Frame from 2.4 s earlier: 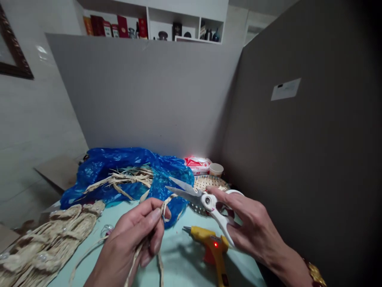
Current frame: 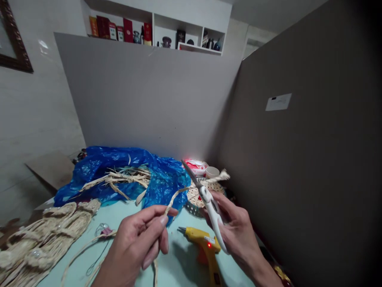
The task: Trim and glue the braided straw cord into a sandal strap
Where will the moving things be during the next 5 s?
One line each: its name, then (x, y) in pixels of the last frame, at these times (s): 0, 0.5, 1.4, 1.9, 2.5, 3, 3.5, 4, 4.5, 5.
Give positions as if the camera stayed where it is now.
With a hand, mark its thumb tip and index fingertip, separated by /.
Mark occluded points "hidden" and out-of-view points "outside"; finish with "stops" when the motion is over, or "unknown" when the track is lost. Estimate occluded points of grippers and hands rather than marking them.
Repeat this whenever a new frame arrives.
white-handled scissors: (205, 196) (219, 192) (203, 212) (203, 215) (201, 219) (213, 193) (219, 195) (201, 203) (196, 208) (190, 213)
braided straw cord: (167, 211) (195, 236) (153, 204) (156, 207) (162, 206) (169, 214) (188, 230) (186, 232) (161, 204) (150, 195)
left hand: (171, 210)/(175, 214) (196, 239)/(196, 238) (158, 209)/(153, 209) (161, 212)/(157, 209) (162, 215)/(159, 219) (171, 215)/(170, 218) (191, 235)/(190, 246) (189, 229)/(185, 249) (163, 199)/(163, 211) (153, 196)/(155, 200)
right hand: (206, 214)/(201, 199) (202, 211)/(205, 208) (225, 220)/(207, 197) (223, 219)/(207, 197) (224, 220)/(210, 200) (198, 207)/(202, 199) (198, 215)/(209, 200) (190, 226)/(202, 204) (201, 227)/(196, 204) (206, 227)/(193, 205)

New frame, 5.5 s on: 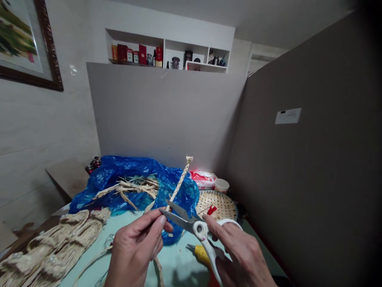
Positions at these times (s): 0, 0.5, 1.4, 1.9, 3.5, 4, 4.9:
white-handled scissors: (200, 230) (202, 229) (203, 229) (206, 231) (222, 228) (219, 225) (204, 235)
braided straw cord: (167, 209) (168, 211) (167, 208) (166, 209) (198, 247) (199, 250) (194, 249)
left hand: (172, 215)/(168, 212) (169, 220)/(169, 221) (170, 214)/(167, 208) (162, 211)/(165, 209) (202, 252)/(196, 256) (204, 253)/(198, 260) (199, 249)/(192, 258)
right hand: (224, 249)/(206, 218) (224, 240)/(208, 220) (225, 244)/(207, 217) (222, 238)/(210, 214) (199, 255)/(207, 228) (196, 251)/(212, 229) (185, 261)/(206, 232)

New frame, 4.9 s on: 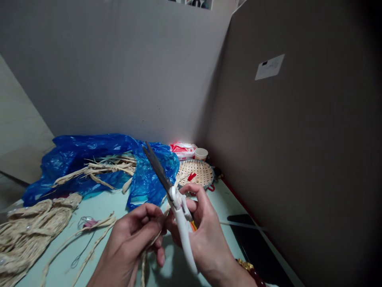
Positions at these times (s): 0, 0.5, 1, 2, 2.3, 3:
white-handled scissors: (176, 201) (189, 196) (192, 192) (177, 199) (177, 198) (182, 198)
braided straw cord: (165, 215) (140, 204) (162, 214) (169, 216) (166, 215) (124, 197)
left hand: (170, 214)/(164, 223) (148, 196)/(144, 194) (167, 213)/(157, 197) (173, 222)/(167, 216) (170, 218)/(169, 225) (131, 198)/(131, 191)
right hand: (155, 229)/(179, 197) (174, 212)/(185, 192) (166, 211)/(182, 188) (171, 220)/(182, 195) (181, 218)/(185, 193) (206, 201)/(183, 183)

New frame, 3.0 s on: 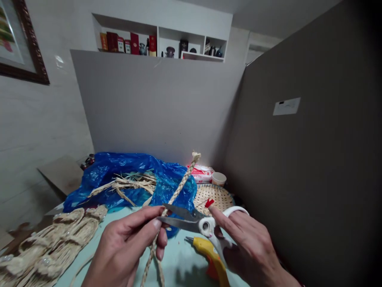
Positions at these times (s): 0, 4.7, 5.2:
white-handled scissors: (207, 226) (199, 225) (189, 239)
braided straw cord: (162, 217) hidden (170, 221)
right hand: (231, 234)/(209, 210) (192, 255)/(192, 227) (187, 271)/(186, 237)

